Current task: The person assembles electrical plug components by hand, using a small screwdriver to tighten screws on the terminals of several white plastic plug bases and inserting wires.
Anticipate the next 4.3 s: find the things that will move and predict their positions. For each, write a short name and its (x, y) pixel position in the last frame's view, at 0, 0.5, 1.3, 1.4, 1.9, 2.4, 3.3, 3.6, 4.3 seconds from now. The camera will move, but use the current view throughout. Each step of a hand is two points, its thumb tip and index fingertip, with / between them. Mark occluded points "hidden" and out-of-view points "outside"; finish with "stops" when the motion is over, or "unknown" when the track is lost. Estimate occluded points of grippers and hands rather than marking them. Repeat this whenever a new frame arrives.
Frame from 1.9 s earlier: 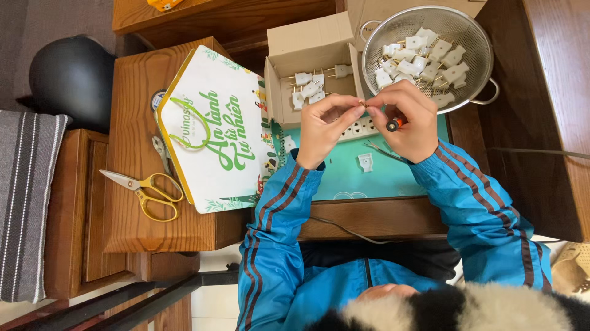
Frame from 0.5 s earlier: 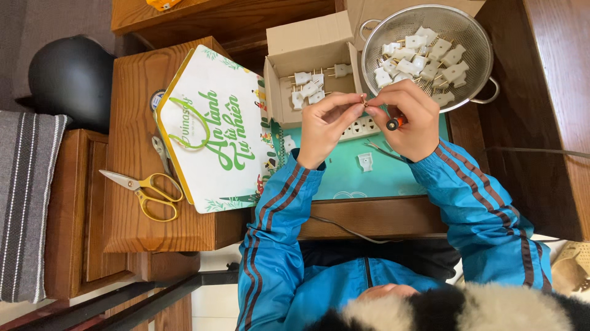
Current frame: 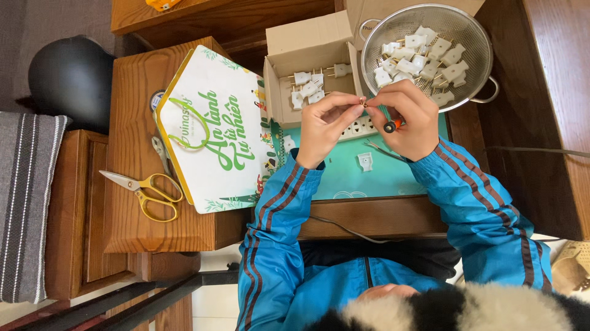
small orange and black screwdriver: (394, 125) (395, 123) (396, 122) (396, 122) (400, 117) (436, 131) (444, 122) (434, 128) (426, 128)
brass plug pin: (363, 103) (363, 102) (363, 104) (363, 104) (361, 108) (350, 96) (343, 91) (337, 89) (327, 88)
left hand: (365, 108)/(363, 98) (365, 108)/(364, 97) (363, 108)/(366, 100) (364, 110)/(366, 101) (364, 111)/(367, 104) (347, 99)/(349, 93) (342, 93)/(343, 86) (336, 91)/(338, 85) (332, 91)/(333, 84)
right hand: (372, 101)/(369, 102) (371, 101)/(369, 101) (371, 100)/(370, 101) (371, 100)/(370, 102) (366, 103)/(369, 105) (386, 134)/(392, 136) (392, 126)/(395, 127) (383, 147)/(391, 137) (368, 144)/(372, 137)

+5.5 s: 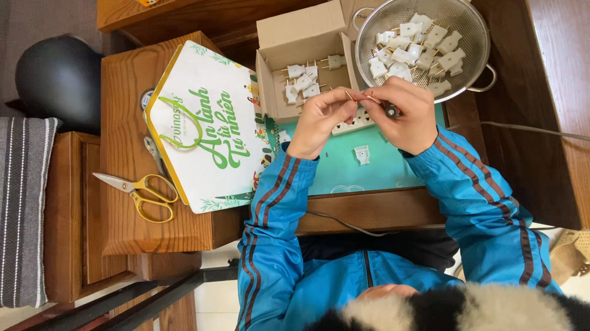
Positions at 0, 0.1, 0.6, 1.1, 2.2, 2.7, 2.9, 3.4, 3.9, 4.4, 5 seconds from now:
left hand: (356, 104)/(362, 97) (355, 105)/(360, 99) (355, 103)/(358, 94) (354, 103)/(357, 91) (359, 102)/(360, 90) (357, 100)/(357, 89) (356, 100)/(355, 89) (358, 101)/(356, 89) (358, 100)/(357, 88) (362, 103)/(358, 90) (353, 93)/(352, 82)

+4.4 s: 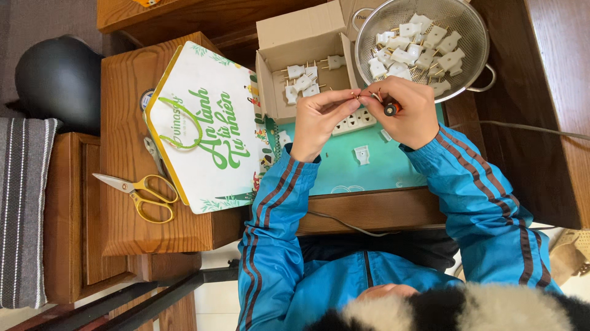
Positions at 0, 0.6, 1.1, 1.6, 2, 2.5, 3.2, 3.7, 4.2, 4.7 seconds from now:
small orange and black screwdriver: (391, 109) (388, 111) (386, 112) (390, 113) (401, 103) (397, 110) (394, 109) stops
brass plug pin: (356, 96) (349, 89) (348, 90) (329, 83) (331, 84) (337, 87) (344, 91) (346, 92) stops
left hand: (361, 104)/(357, 91) (353, 94)/(351, 83) (347, 91)/(350, 83) (337, 89)/(340, 80) (337, 91)/(343, 83) (342, 94)/(349, 86) (347, 98)/(354, 91) (350, 98)/(355, 90) stops
right hand: (365, 93)/(364, 93) (362, 93)/(358, 92) (360, 95)/(355, 88) (369, 93)/(357, 82) (366, 92)/(367, 89) (361, 101)/(363, 94) (360, 99)/(362, 95) (361, 98)/(363, 95) (362, 99)/(362, 99) (360, 101)/(362, 100)

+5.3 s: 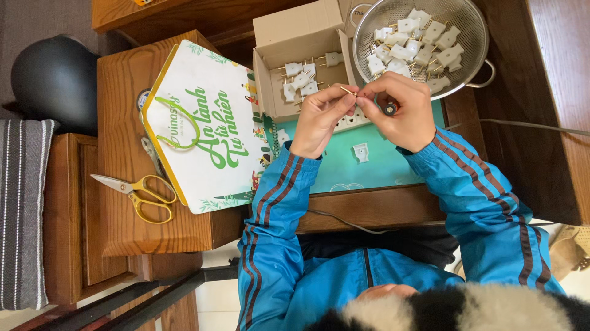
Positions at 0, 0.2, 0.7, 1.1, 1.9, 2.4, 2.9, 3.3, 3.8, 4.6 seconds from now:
left hand: (352, 98)/(356, 90) (352, 97)/(356, 90) (351, 95)/(354, 86) (352, 93)/(354, 84) (356, 95)/(356, 86) (356, 96)/(357, 85) (356, 96)/(354, 87) (356, 98)/(354, 88) (354, 98)/(352, 83) (353, 98)/(352, 78)
right hand: (360, 95)/(360, 97) (360, 95)/(358, 96) (355, 97)/(359, 94) (359, 94)/(366, 87) (361, 92)/(363, 88) (363, 88)/(364, 87) (362, 88)/(363, 87) (362, 89)/(361, 89) (361, 89)/(359, 89) (364, 89)/(358, 94)

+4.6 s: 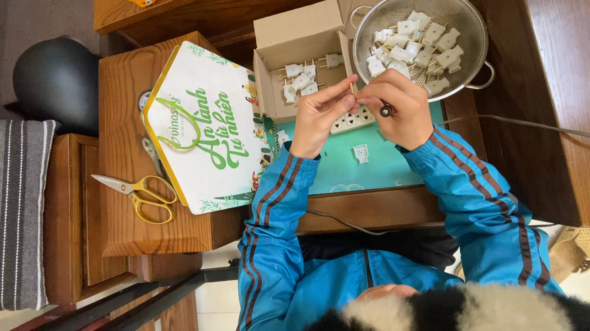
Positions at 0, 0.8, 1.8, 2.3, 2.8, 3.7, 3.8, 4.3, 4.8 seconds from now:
small orange and black screwdriver: (387, 110) (391, 101) (392, 90) (392, 97) (390, 107) (390, 104) stops
brass plug pin: (352, 89) (338, 84) (325, 80) (331, 83) (339, 86) (343, 86) stops
left hand: (353, 99)/(352, 79) (344, 91)/(341, 71) (328, 87)/(329, 70) (334, 89)/(336, 73) (339, 93)/(344, 75) (343, 92)/(344, 72) (343, 93)/(344, 72) (349, 91)/(345, 71) (350, 93)/(347, 74)
right hand: (364, 90)/(358, 95) (361, 90)/(367, 79) (361, 89)/(369, 72) (365, 87)/(369, 93) (362, 94)/(361, 93) stops

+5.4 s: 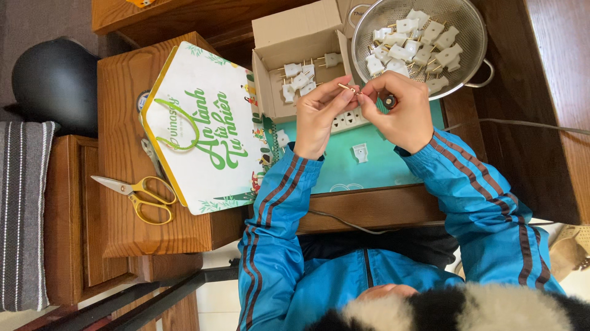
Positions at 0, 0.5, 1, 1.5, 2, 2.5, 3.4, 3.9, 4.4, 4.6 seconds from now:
left hand: (352, 93)/(349, 75) (349, 91)/(346, 75) (350, 92)/(347, 76) (349, 92)/(345, 74) (350, 92)/(346, 74) (352, 92)/(348, 76) (350, 91)/(354, 82) stops
right hand: (360, 94)/(364, 94) (360, 92)/(360, 90) (358, 93)/(358, 92) (360, 90)/(365, 88) (361, 91)/(364, 93) (361, 91)/(365, 93) (361, 85)/(364, 88) (362, 86)/(365, 91) (360, 86)/(362, 90) (366, 83)/(365, 85)

